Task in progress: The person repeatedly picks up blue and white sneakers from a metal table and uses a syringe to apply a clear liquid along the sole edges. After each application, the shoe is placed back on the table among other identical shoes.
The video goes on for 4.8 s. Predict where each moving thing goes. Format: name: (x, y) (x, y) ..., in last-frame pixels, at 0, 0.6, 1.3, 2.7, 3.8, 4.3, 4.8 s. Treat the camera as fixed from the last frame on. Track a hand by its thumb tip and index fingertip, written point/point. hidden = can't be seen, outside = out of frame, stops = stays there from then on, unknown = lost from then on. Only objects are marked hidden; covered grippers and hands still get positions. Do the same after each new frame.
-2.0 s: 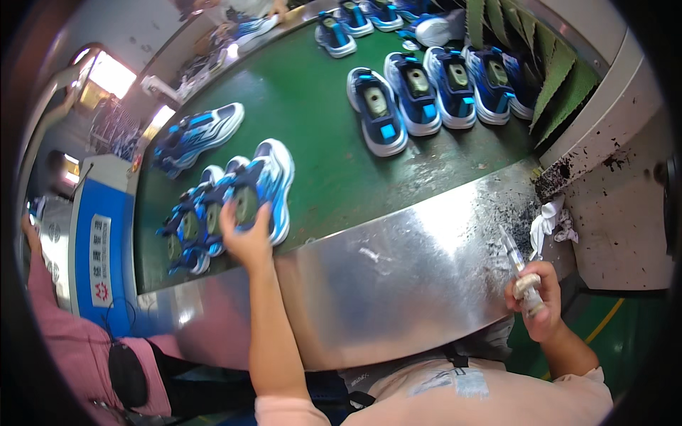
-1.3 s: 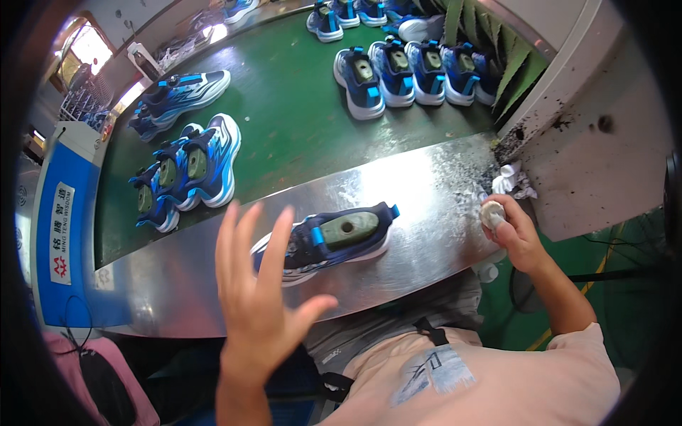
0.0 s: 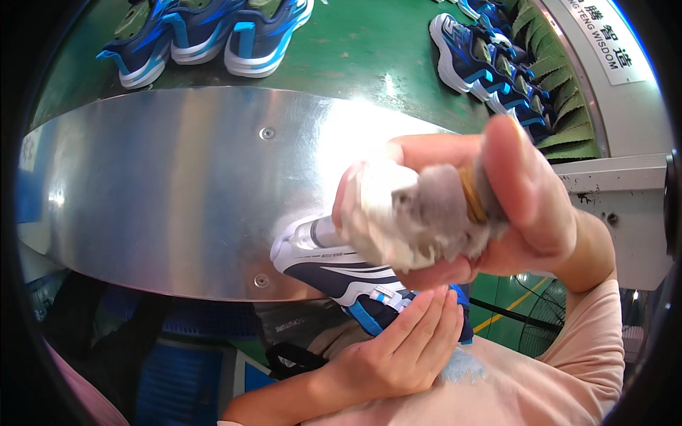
syringe with tape-wrapped grip: (378, 218) (511, 278) (525, 268) (472, 215) (539, 280) (526, 271) (524, 271)
blue and white sneaker: (357, 279) (379, 276) (425, 265) (426, 271) (391, 283) (412, 239) (422, 189)
left hand: (438, 333)/(448, 314) (425, 334)/(438, 319) (441, 324)/(435, 287) (443, 308)/(461, 291) (383, 323)/(443, 326) (402, 272)/(455, 215) (452, 201)/(435, 126)
right hand: (522, 79)/(356, 214) (585, 269)/(480, 261) (562, 263)/(504, 268) (500, 192)/(481, 206) (578, 278)/(520, 279) (550, 299)/(514, 268) (538, 326)/(526, 269)

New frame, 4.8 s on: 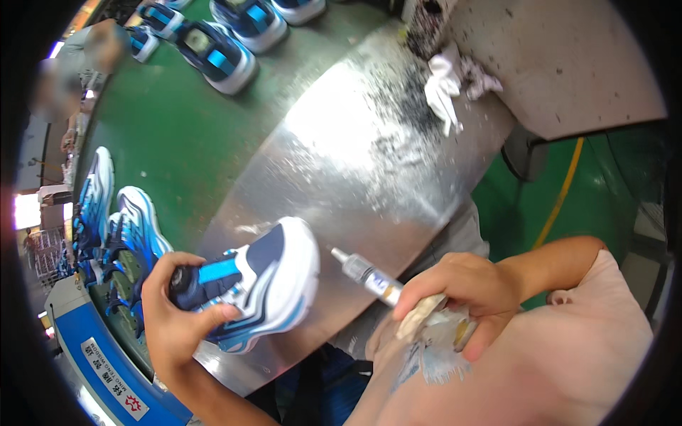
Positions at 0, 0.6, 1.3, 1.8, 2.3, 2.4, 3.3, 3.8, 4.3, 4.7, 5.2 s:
syringe with tape-wrapped grip: (403, 298) (440, 174) (404, 159) (444, 127) (182, 390) (185, 381) (205, 389) (280, 385) (355, 379) (383, 315) (397, 279)
blue and white sneaker: (250, 288) (184, 102) stops
blue and white sneaker: (136, 236) (136, 236) (208, 315) (240, 301) (281, 340) (285, 339) (277, 341) (277, 347) (283, 350) (288, 342) (289, 313)
left hand: (243, 313)/(197, 267) (163, 136)/(134, 117) (253, 345)/(211, 350) (281, 327)/(255, 301) (336, 378)/(336, 367) (337, 380)/(338, 367) (328, 391)/(321, 373) (330, 378)/(328, 367) (326, 374)/(324, 365) (316, 376)/(299, 357) (289, 351)/(268, 312)
right hand: (468, 374)/(396, 302) (430, 246)/(428, 186) (413, 205)/(395, 153) (458, 124)/(431, 118) (107, 378)/(196, 372) (117, 354)/(195, 372) outside/(222, 363) outside/(285, 354) outside/(358, 359) (461, 283)/(375, 309) (469, 238)/(378, 281)

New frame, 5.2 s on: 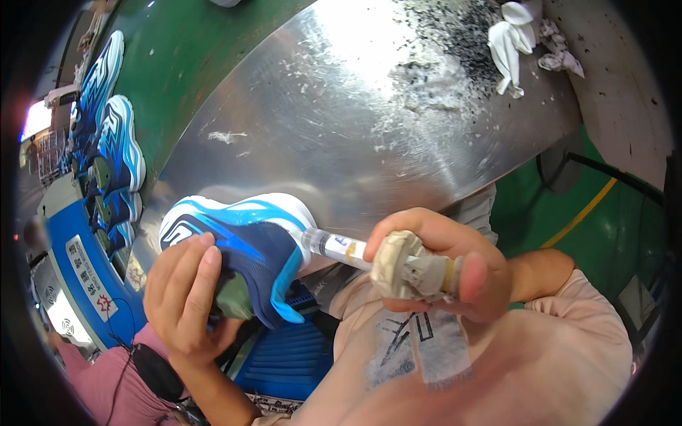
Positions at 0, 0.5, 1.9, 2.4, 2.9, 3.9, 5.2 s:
syringe with tape-wrapped grip: (378, 261) (410, 285) (186, 336) (291, 365) (398, 313) (439, 183) (464, 123)
blue and white sneaker: (240, 250) (283, 255) (282, 284) (280, 284) (249, 281) (138, 87) (190, 0)
blue and white sneaker: (117, 147) (117, 147) (117, 147) (117, 147) (117, 147) hidden (180, 250)
left hand: (232, 293)/(212, 244) (238, 255)/(197, 199) (282, 336)/(273, 340) (289, 327)/(257, 339) (259, 317)/(210, 327) (125, 98)/(112, 85) (247, 332)/(197, 294)
right hand: (505, 255)/(356, 246) (488, 335)/(382, 255) (121, 370)/(222, 301) outside/(328, 317) (566, 359)/(385, 273) (441, 323)/(422, 160) (457, 168)/(454, 101)

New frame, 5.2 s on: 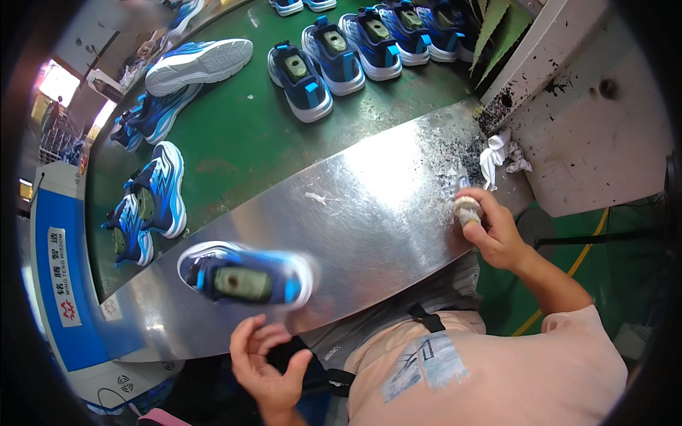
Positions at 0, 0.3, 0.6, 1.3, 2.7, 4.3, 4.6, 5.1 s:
syringe with tape-wrapped grip: (467, 204) (476, 189) (451, 197) (205, 287) (396, 326) (464, 279) (441, 321) (346, 252)
blue and white sneaker: (247, 275) (261, 262) (313, 304) (316, 307) (314, 312) (363, 280) (363, 281) (324, 316)
left hand: (305, 354)/(251, 319) (279, 290)/(265, 248) (344, 343)/(350, 335) (352, 358)/(355, 341) (346, 349)/(345, 339) (359, 264)/(333, 232) (365, 240)/(332, 227) (337, 336)/(328, 318)
right hand: (464, 228)/(461, 194) (482, 194)/(469, 181) (514, 163)/(446, 182) (158, 223)/(211, 284) (464, 333)/(391, 319) (499, 297)/(444, 272) (460, 366)/(430, 313) (383, 196)/(342, 242)

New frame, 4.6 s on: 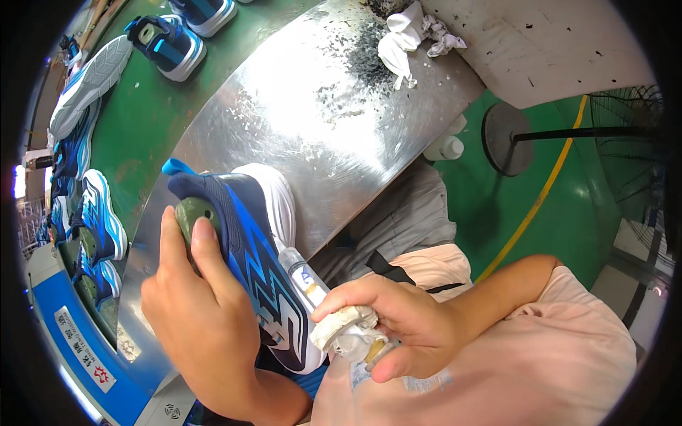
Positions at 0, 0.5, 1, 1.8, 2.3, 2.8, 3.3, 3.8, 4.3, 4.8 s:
syringe with tape-wrapped grip: (332, 314) (213, 236) (187, 337) (330, 316) (363, 277) (344, 284) (256, 140) (181, 235) (173, 249) (169, 239)
blue and white sneaker: (250, 261) (244, 301) (278, 315) (268, 317) (241, 300) (231, 257) (246, 290) (254, 299) (253, 305) (251, 308)
left hand: (196, 228)/(175, 220) (245, 331)/(221, 317) (278, 349)/(261, 365) (274, 352)/(240, 364) (249, 331)/(197, 339) (213, 299)/(165, 256) (227, 321)/(211, 328) (248, 331)/(237, 350) (251, 335)/(238, 353) (244, 336)/(232, 352)
right hand: (370, 380)/(317, 303) (220, 155)/(201, 227) (115, 354)/(227, 314) (393, 388)/(340, 290) (490, 293)/(355, 265) (395, 355)/(332, 276) (257, 216)/(248, 111) (211, 284)/(173, 229) (208, 294)/(171, 245) (205, 275)/(166, 220)

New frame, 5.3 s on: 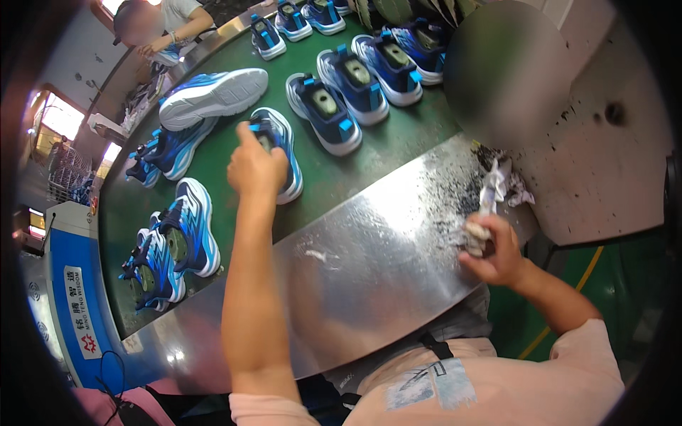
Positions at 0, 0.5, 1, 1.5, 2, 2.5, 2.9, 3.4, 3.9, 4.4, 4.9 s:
syringe with tape-wrapped grip: (482, 222) (481, 251) (473, 239) (412, 226) (357, 233) (342, 244) (323, 258) (322, 259) (317, 266) (323, 254) (448, 239)
blue and white sneaker: (274, 154) (304, 131) stops
blue and white sneaker: (213, 97) (226, 92) (163, 150) (294, 286) (349, 318) (344, 330) (341, 329) (341, 332) (340, 338) (344, 334) (339, 337)
left hand: (281, 146)/(245, 127) (174, 87)/(186, 112) (137, 211)/(142, 196) (296, 398)/(274, 343) (366, 372)/(347, 363) (330, 347)/(325, 343) (329, 344)/(326, 348) (326, 347)/(324, 353) (329, 347)/(319, 354) (330, 338)/(321, 340) (326, 348)/(317, 352)
right hand: (463, 256)/(480, 219) (461, 277)/(473, 253) (459, 280)/(466, 243) (389, 271)/(403, 201) (361, 278)/(346, 224) (345, 283)/(330, 235) (329, 283)/(314, 243) (328, 286)/(313, 244) (324, 293)/(310, 251) (328, 283)/(314, 239) (441, 271)/(442, 232)

